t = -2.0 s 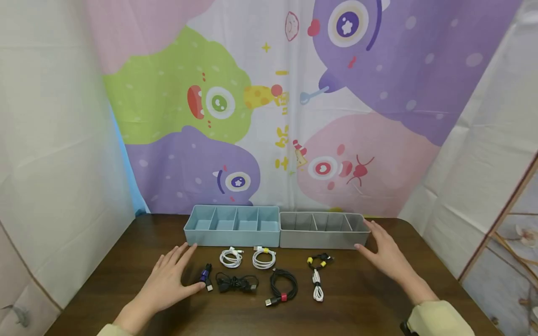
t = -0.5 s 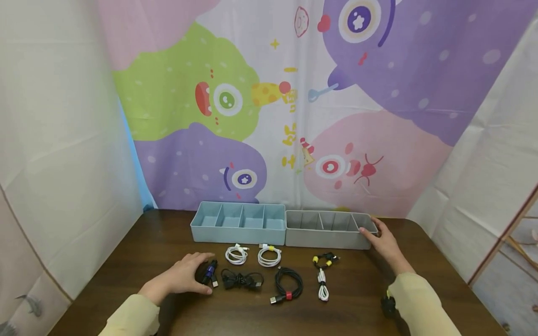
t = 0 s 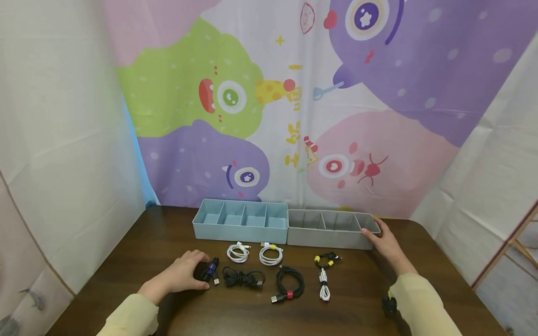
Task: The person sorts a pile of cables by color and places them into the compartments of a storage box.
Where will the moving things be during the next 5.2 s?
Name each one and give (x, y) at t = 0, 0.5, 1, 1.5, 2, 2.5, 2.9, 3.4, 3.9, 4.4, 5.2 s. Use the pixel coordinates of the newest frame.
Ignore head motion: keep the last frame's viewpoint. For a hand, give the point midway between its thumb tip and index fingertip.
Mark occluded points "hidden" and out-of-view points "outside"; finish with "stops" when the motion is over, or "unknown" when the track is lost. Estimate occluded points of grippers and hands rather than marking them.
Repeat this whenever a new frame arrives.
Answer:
black cable with blue strap: (209, 270) (209, 270) (210, 269) (205, 266) (206, 265) (206, 260) (207, 252) (208, 237) (206, 223) (205, 218) (204, 212)
left hand: (211, 269) (208, 271) (207, 268) (207, 262) (208, 260) (209, 255) (210, 248) (210, 234) (208, 219) (207, 214) (206, 208)

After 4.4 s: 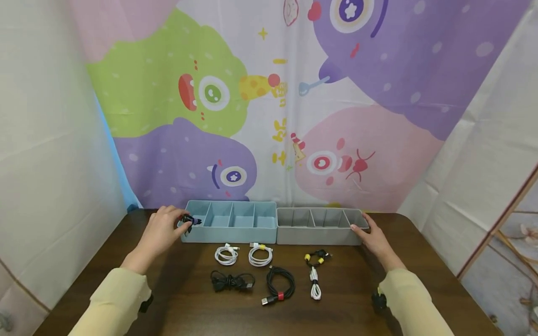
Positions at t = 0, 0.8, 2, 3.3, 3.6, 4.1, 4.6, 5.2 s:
left hand: (192, 217) (191, 210) (192, 211) (192, 216) (191, 214) (190, 209) (189, 206) (196, 212)

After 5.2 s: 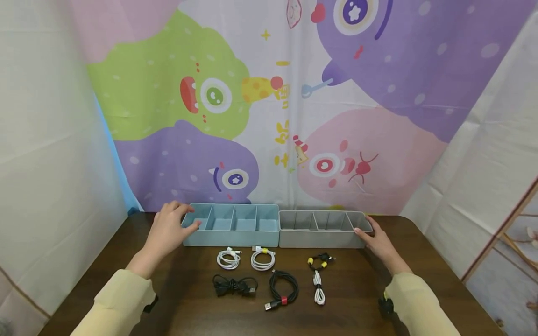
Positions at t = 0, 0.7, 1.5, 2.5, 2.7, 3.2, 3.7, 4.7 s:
left hand: (198, 215) (202, 228) (213, 249) (222, 268) (220, 269) (221, 273) (224, 278) (218, 286)

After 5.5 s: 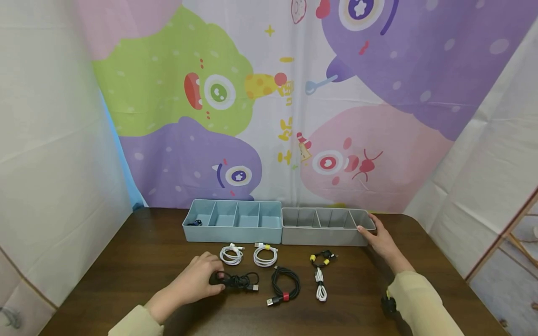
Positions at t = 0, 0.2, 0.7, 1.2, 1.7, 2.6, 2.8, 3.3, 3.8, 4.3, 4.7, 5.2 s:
plain black bundled USB cable: (236, 281) (237, 279) (238, 277) (238, 275) (236, 273) (235, 257) (234, 255) (233, 245) (230, 234) (231, 226) (229, 219) (227, 216)
left hand: (222, 277) (223, 275) (225, 269) (227, 265) (226, 261) (227, 248) (226, 246) (225, 237) (221, 228) (221, 222) (219, 216) (217, 213)

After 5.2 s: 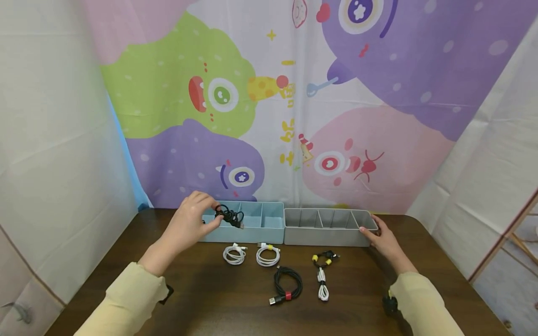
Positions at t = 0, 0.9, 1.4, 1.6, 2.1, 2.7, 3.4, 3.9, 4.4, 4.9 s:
plain black bundled USB cable: (230, 216) (225, 212) (221, 212) (220, 212) (218, 213) (219, 216) (216, 219) stops
left hand: (220, 212) (218, 209) (215, 209) (214, 208) (212, 210) (215, 213) (214, 217) stops

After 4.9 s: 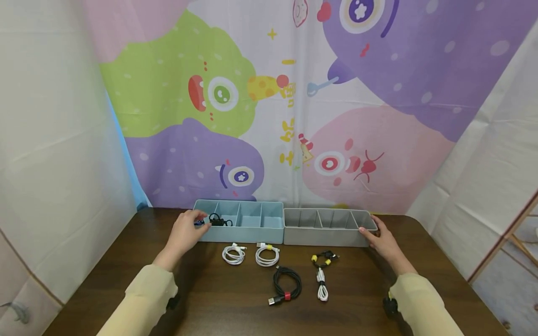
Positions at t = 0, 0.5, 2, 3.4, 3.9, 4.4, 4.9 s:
left hand: (209, 218) (211, 219) (224, 223) (243, 236) (253, 242) (260, 250) (266, 255)

